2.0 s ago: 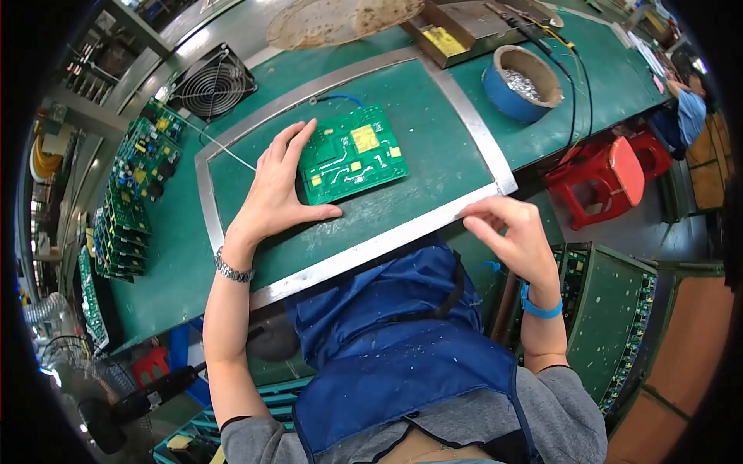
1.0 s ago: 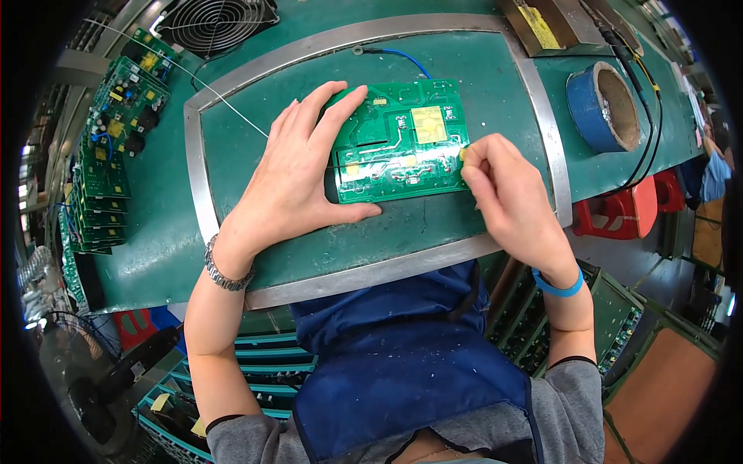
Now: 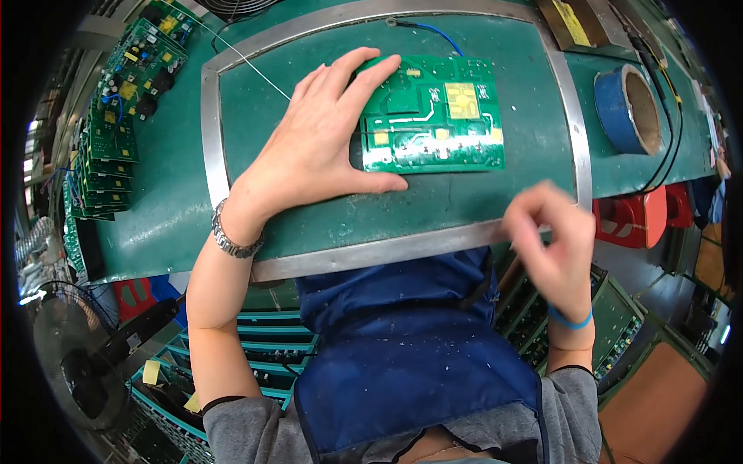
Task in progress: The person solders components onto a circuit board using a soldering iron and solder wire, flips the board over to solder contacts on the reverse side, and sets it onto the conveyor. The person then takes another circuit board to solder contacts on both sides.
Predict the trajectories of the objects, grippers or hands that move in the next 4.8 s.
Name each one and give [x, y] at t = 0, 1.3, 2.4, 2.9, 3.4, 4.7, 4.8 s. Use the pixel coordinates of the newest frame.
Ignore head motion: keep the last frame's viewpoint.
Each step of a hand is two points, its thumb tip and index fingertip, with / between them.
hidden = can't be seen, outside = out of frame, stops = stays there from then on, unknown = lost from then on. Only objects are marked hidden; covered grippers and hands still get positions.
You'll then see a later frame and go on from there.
green circuit board with blue lead: [431, 115] [430, 92] [441, 116] [446, 132] [438, 134] [427, 165] [427, 165]
solder wire: [265, 79] [265, 79] [265, 79] [265, 79] [276, 77] [303, 27] [333, 24]
left hand: [395, 180]/[401, 64] [383, 140]/[395, 42] [391, 183]/[395, 63] [373, 169]/[371, 44] [338, 139]/[342, 128] [422, 78]/[426, 71] [453, 77]/[453, 70]
right hand: [497, 224]/[504, 217] [450, 286]/[452, 278] [443, 227]/[449, 212] [533, 177]/[535, 173] [505, 183]/[514, 179] [694, 145]/[663, 112] [693, 138]/[661, 113]

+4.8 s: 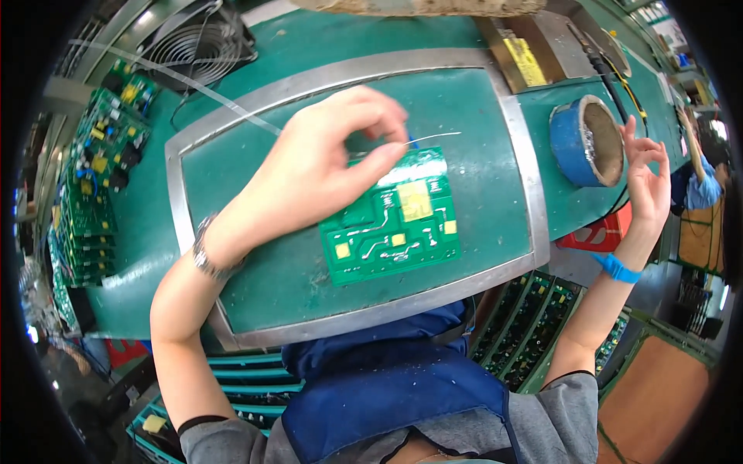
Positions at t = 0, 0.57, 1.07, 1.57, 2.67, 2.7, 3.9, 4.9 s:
green circuit board with blue lead: [390, 218] [390, 218] [390, 218] [390, 218] [390, 218] [390, 218] [390, 218] [381, 236]
soldering iron: [598, 63] [606, 69] [628, 122] [577, 196] [492, 231] [494, 231] [619, 221] [465, 222]
solder wire: [265, 125] [285, 117] [281, 135] [265, 142] [264, 150] [265, 148] [220, 155] [197, 215]
left hand: [391, 154]/[391, 146] [401, 153]/[404, 139] [396, 172]/[391, 162] [373, 192]/[345, 186] [366, 189]/[350, 183] [367, 189]/[351, 183] [351, 149]/[320, 162] [307, 202]/[307, 190]
right hand: [659, 147]/[623, 126] [638, 96]/[636, 108] [663, 191]/[649, 145] [641, 281]/[621, 230] [518, 273]/[520, 258] [519, 273]/[522, 257] [639, 236]/[639, 218] [424, 296]/[461, 241]

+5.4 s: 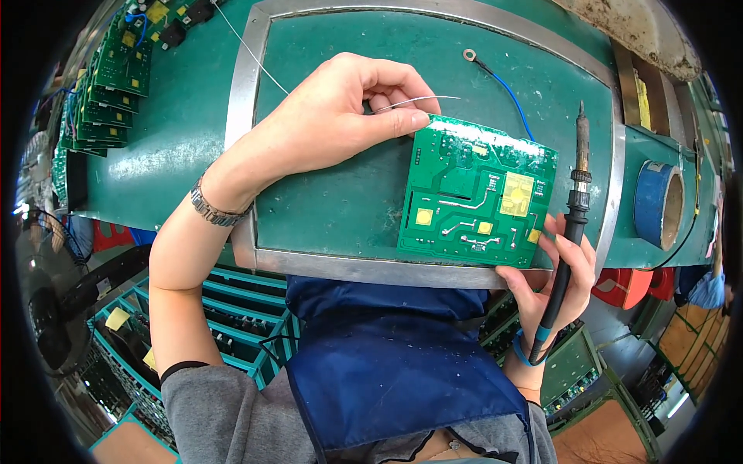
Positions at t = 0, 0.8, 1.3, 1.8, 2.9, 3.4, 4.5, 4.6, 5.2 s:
green circuit board with blue lead: [477, 193] [498, 185] [478, 170] stops
soldering iron: [577, 215] [603, 228] [581, 202] [579, 201] [576, 198] [582, 207] [595, 220] [594, 221] [582, 211]
solder wire: [279, 85] [275, 74] [272, 77] [275, 78] [269, 76] [265, 70] [219, 57] [215, 44] [231, 84]
left hand: [427, 122]/[423, 119] [434, 114]/[438, 108] [428, 95]/[431, 86] [419, 97]/[424, 81] [420, 90]/[427, 81] [416, 80]/[431, 77] [361, 66]/[355, 58] [352, 54]/[347, 35] [409, 107]/[409, 81]
right hand: [494, 268]/[558, 236] [502, 265]/[573, 257] [495, 252]/[568, 222] [499, 245]/[567, 214] [496, 239]/[563, 211] [523, 246]/[567, 226] [578, 275]/[576, 227] [575, 271]/[576, 229] [512, 236]/[563, 210]

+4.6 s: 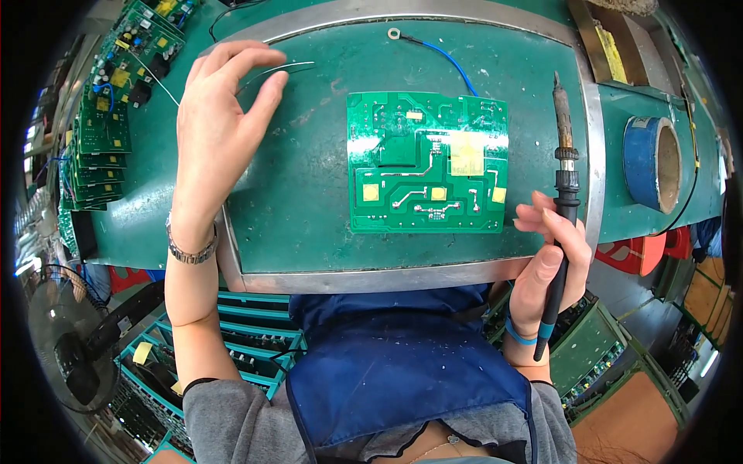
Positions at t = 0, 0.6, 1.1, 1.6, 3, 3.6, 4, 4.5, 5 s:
green circuit board with blue lead: [130, 66] [130, 66] [130, 66] [130, 66] [130, 66] [130, 66] [136, 57] [135, 66] [469, 159]
soldering iron: [567, 197] [554, 188] [552, 184] [559, 192] [555, 195] [560, 192] [562, 193] [568, 202] [596, 219]
solder wire: [174, 100] [197, 132] stops
left hand: [287, 83]/[279, 66] [348, 121]/[343, 95] [350, 120]/[343, 102] [345, 128]/[339, 116] unknown
right hand: [549, 257]/[549, 209] [483, 226]/[530, 191] [482, 227]/[528, 191] [481, 232]/[529, 202] [509, 230]/[539, 205] [526, 237]/[540, 204] [526, 227]/[541, 198] [535, 236]/[545, 204] [574, 257]/[580, 225]

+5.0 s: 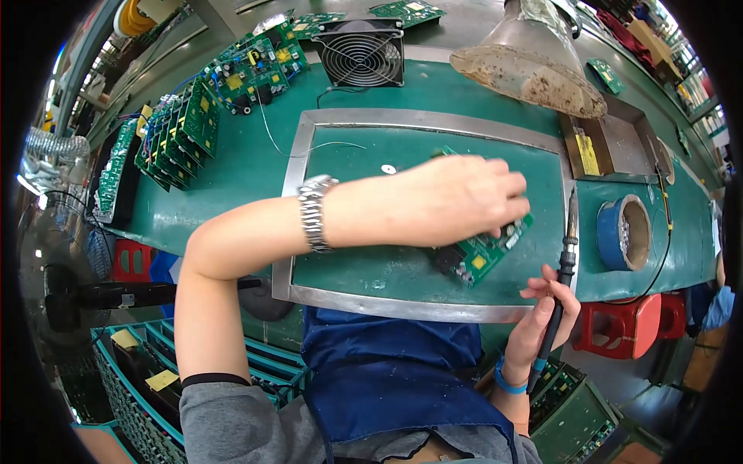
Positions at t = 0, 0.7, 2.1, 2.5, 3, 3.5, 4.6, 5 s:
green circuit board with blue lead: [478, 232] [460, 236] stops
green circuit board with yellow patches: [313, 23] [313, 23] [365, 28] [368, 17] outside outside [409, 7] [409, 7]
soldering iron: [565, 273] [550, 262] [552, 262] [551, 264] stops
left hand: [491, 234]/[519, 206] [438, 208]/[473, 159] [356, 32]/[332, 36] [347, 11]/[349, 14] outside outside [373, 12]/[375, 21] [333, 44]/[335, 49]
right hand: [549, 300]/[554, 279] [535, 296]/[538, 279] stops

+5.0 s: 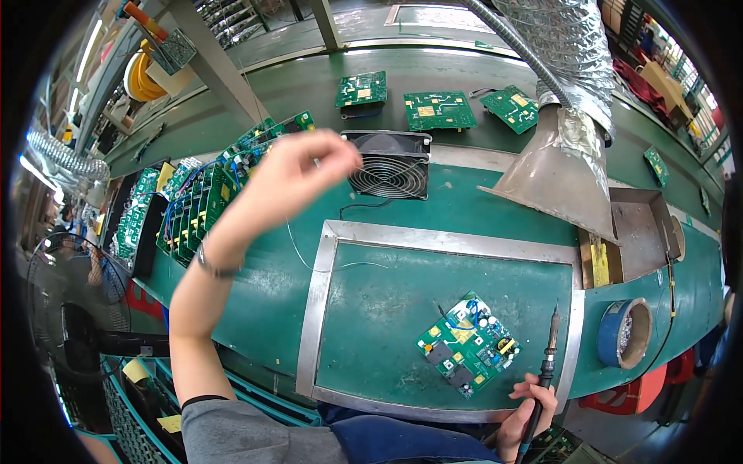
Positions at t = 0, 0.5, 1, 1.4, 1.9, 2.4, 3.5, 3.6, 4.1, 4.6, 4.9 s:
soldering iron: [547, 374] [537, 372] [536, 384] [531, 376] [524, 364] [515, 337] [504, 400] [500, 401] [508, 401] [524, 405] [527, 407]
solder wire: [309, 267] [302, 236] [397, 280] [387, 280] [363, 324] [369, 352] [369, 349] [367, 350] [369, 338] [364, 337] [391, 331]
left hand: [353, 167]/[355, 167] [365, 268]/[363, 268] [466, 330]/[478, 312] [460, 322]/[462, 307] [431, 353]/[435, 347] [429, 403]/[439, 392] [429, 366]/[442, 361] [428, 367]/[443, 361] [433, 361]/[444, 351] [425, 362]/[436, 347] [447, 362]/[457, 352]
right hand: [529, 401]/[534, 385] [506, 395]/[525, 376] [502, 403]/[523, 388] unknown

